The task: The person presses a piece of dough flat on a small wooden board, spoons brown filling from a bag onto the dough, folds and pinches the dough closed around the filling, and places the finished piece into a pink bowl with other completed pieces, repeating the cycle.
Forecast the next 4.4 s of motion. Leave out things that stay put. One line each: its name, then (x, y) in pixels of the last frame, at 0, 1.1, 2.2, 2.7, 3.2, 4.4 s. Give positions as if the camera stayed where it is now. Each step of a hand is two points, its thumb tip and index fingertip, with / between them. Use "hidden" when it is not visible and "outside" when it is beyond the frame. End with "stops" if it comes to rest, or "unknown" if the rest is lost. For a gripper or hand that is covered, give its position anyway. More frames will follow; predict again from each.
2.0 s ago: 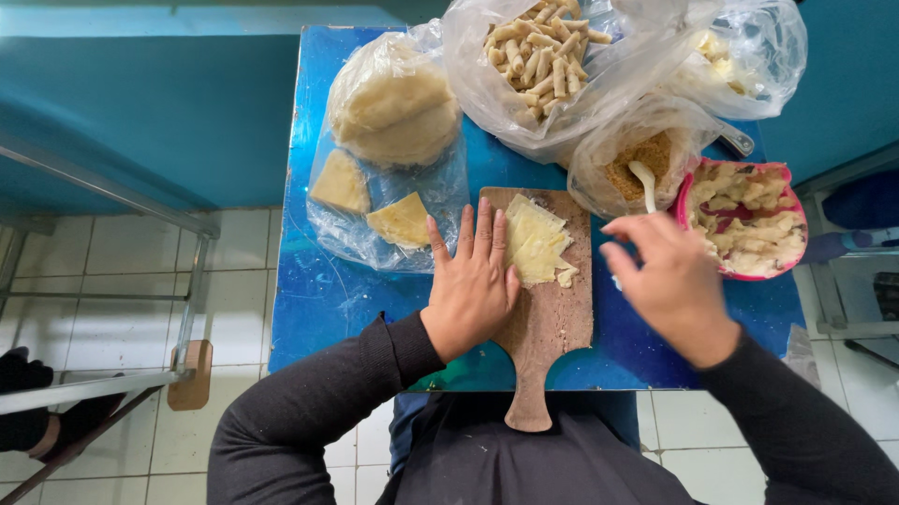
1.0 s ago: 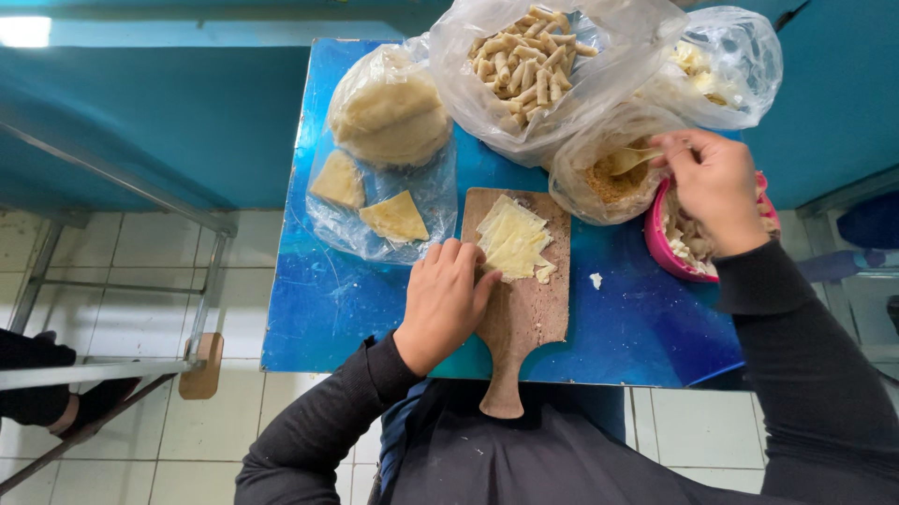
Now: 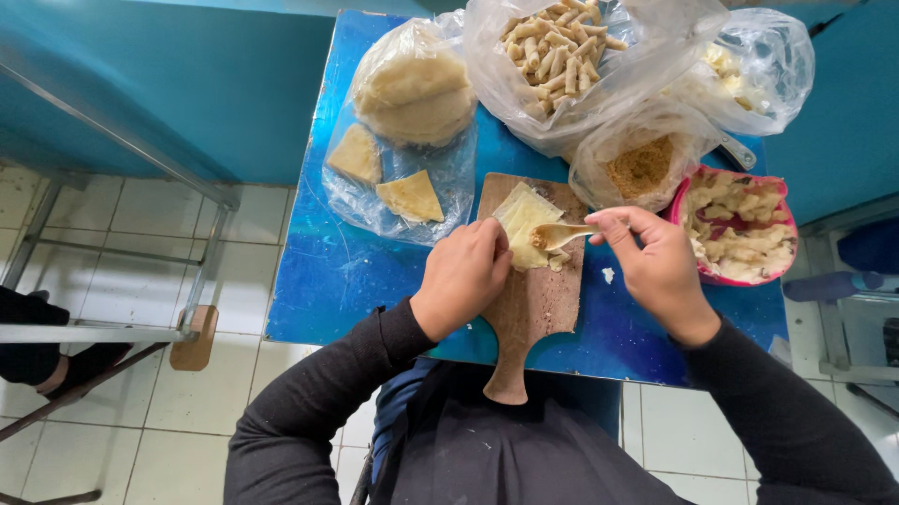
small cream plastic spoon: (573, 231) (674, 185) (666, 188) stops
left hand: (507, 252)/(499, 244) (528, 250)/(529, 227) (527, 270)/(536, 244) (523, 281)/(532, 269) (531, 281)/(528, 274) (522, 267)/(520, 260)
right hand: (602, 221)/(588, 219) (684, 180)/(685, 182) (559, 263)/(562, 243) (553, 289)/(547, 264) (556, 288)/(548, 267) (541, 267)/(536, 255)

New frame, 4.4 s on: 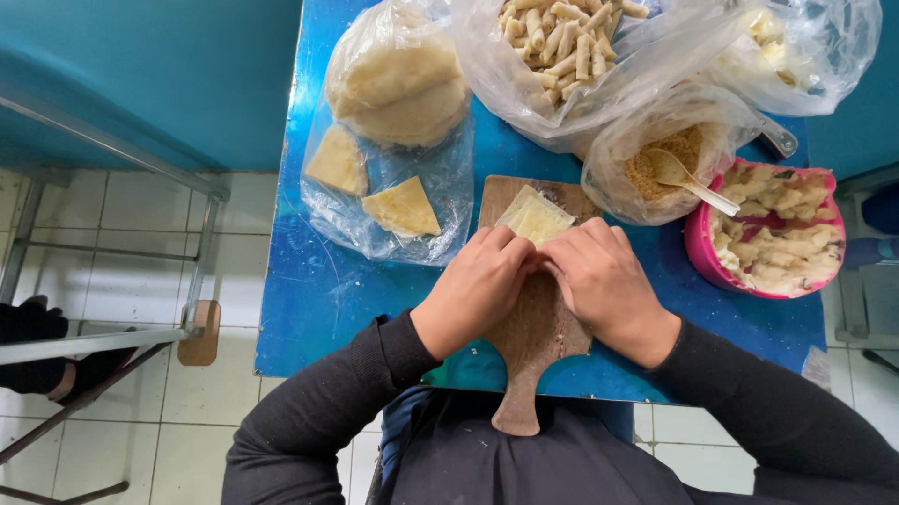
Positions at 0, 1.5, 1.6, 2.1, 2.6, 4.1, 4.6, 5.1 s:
small cream plastic spoon: (688, 181) (688, 181) (688, 181) (688, 181) (688, 181) (690, 162) (683, 177) (577, 225)
left hand: (528, 269)/(526, 261) (517, 259)/(531, 243) (517, 254)/(531, 237) (515, 242)/(523, 205) (530, 236)/(533, 204) (521, 254)/(502, 247) (519, 247)/(507, 233) (515, 241)/(503, 226)
right hand: (548, 268)/(543, 255) (545, 249)/(544, 239) (548, 243)/(542, 232) (561, 250)/(538, 220) (564, 217)/(555, 208) (716, 146)/(702, 147) (753, 166)/(730, 169) (615, 227)/(603, 220)

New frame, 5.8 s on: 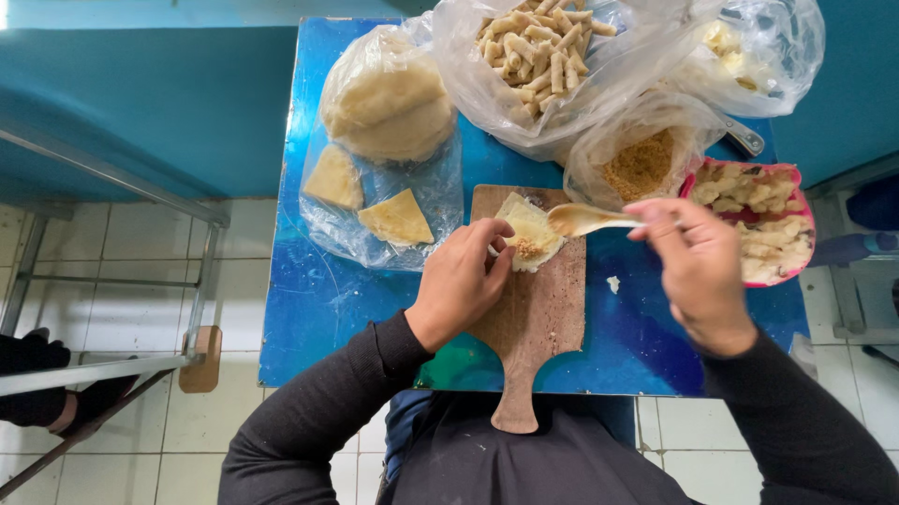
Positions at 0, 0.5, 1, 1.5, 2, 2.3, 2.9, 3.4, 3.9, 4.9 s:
small cream plastic spoon: (601, 219) (654, 179) (670, 183) stops
left hand: (512, 251)/(506, 235) (511, 252)/(521, 231) (525, 256)/(525, 245) (520, 261)/(534, 244) (516, 261)/(528, 249) (515, 265)/(530, 250) (524, 255)/(521, 250) (520, 250)/(514, 245) stops
right hand: (651, 210)/(630, 209) (658, 209)/(662, 184) (554, 254)/(564, 242) (544, 259)/(545, 245) (547, 257)/(541, 246) (560, 269)/(536, 244) (544, 268)/(538, 246) (538, 242)/(546, 235) (536, 248)/(534, 240) (532, 245)/(536, 243)

